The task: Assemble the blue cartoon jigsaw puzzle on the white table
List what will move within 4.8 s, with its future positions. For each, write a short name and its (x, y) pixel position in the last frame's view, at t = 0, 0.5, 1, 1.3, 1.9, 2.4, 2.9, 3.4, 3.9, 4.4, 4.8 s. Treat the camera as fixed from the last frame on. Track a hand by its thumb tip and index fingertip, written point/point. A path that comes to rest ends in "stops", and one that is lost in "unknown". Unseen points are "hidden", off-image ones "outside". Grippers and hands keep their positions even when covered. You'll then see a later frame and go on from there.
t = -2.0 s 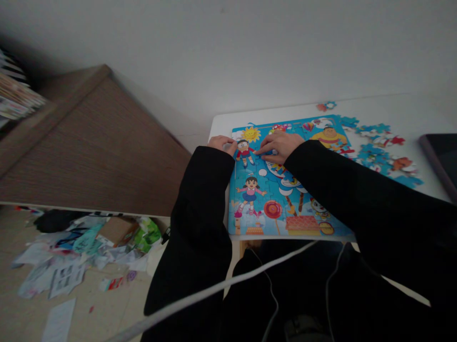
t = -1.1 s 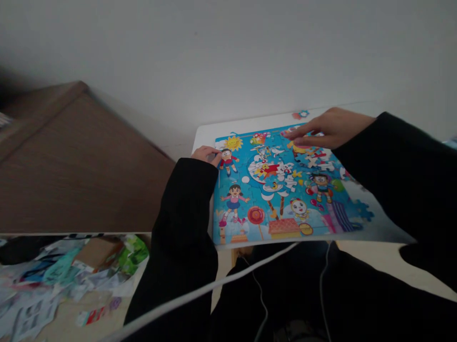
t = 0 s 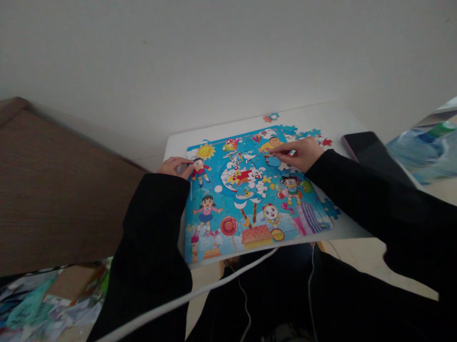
blue jigsaw piece: (273, 161) (271, 159) (269, 159) (235, 172) (199, 180) (203, 182) (203, 184) (203, 183) (206, 180) stops
right hand: (275, 156)/(268, 154) (270, 163)/(263, 157) (271, 165)/(264, 155) (239, 175)/(232, 166) (196, 181)/(200, 178) (199, 189)/(196, 182) (199, 189)/(199, 185) (199, 188)/(202, 187) (226, 157)/(217, 160) (253, 183)/(248, 178) (245, 205)/(239, 192)

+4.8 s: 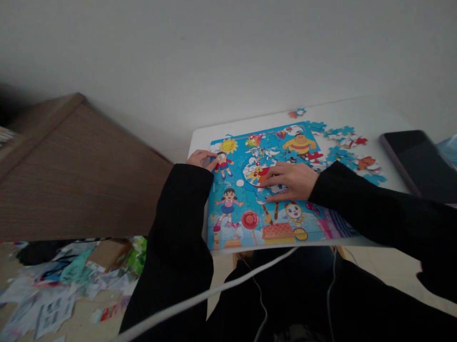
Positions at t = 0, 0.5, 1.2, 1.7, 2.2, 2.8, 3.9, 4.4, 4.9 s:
blue and yellow jigsaw piece: hidden hidden (291, 171) (291, 171) (291, 171) (294, 155) (337, 159) hidden hidden
right hand: (267, 200)/(260, 187) (280, 162)/(277, 157) (283, 161)/(275, 158) (286, 166)/(281, 166) (280, 154)/(274, 155) (299, 158)/(294, 152) (341, 165)/(330, 158) (368, 218)/(360, 201) (384, 189)/(372, 173)

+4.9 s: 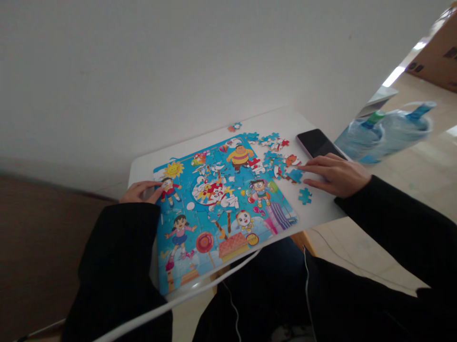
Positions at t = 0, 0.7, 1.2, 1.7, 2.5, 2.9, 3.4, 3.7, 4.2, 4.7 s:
blue jigsaw piece: (271, 158) (271, 158) (271, 158) (270, 158) (200, 204) (171, 215) (173, 215) (167, 212) stops
right hand: (305, 181)/(297, 169) (282, 179)/(273, 169) (273, 195)/(265, 192) (272, 159)/(270, 152) (205, 205)/(204, 205) (173, 216)/(171, 212) (174, 221)/(174, 216) (184, 208)/(185, 200) (259, 156)/(263, 150) (249, 141)/(250, 132)

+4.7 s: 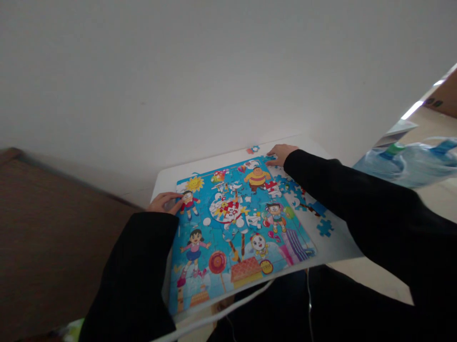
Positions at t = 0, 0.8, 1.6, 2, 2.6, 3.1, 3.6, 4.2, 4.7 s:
blue edge jigsaw piece: (270, 159) (272, 161) (232, 204) (282, 173) (284, 168) (284, 168) (284, 168) hidden hidden
right hand: (266, 163)/(267, 155) (273, 164)/(269, 162) (230, 211)/(230, 203) (277, 184)/(284, 175) (290, 175)/(292, 172) (306, 175)/(303, 171) (302, 160)/(302, 156) (283, 172)/(280, 169) (284, 182)/(275, 169)

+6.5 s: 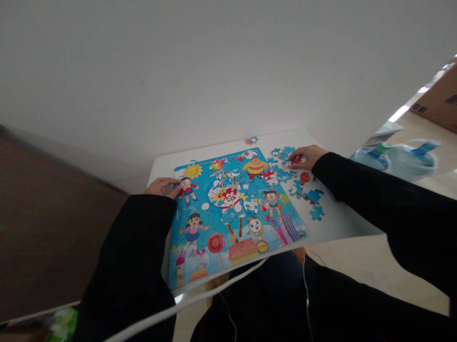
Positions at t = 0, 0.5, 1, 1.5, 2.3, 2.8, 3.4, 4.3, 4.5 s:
blue, white and red jigsaw piece: (294, 159) (294, 158) (294, 158) (301, 160) (245, 175) (182, 205) (182, 208) (183, 203) (183, 203)
right hand: (289, 166)/(288, 161) (301, 166)/(291, 165) (302, 169)/(295, 169) (302, 165)/(301, 158) (246, 177)/(246, 177) (184, 211)/(185, 211) (185, 216)/(183, 211) (189, 229)/(188, 219) (225, 220)/(215, 210)

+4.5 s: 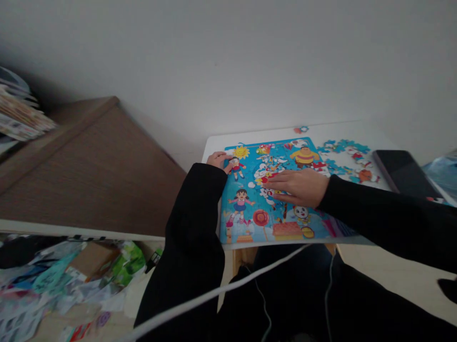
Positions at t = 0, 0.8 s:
right hand: (272, 197)/(262, 188) (272, 174)/(263, 166)

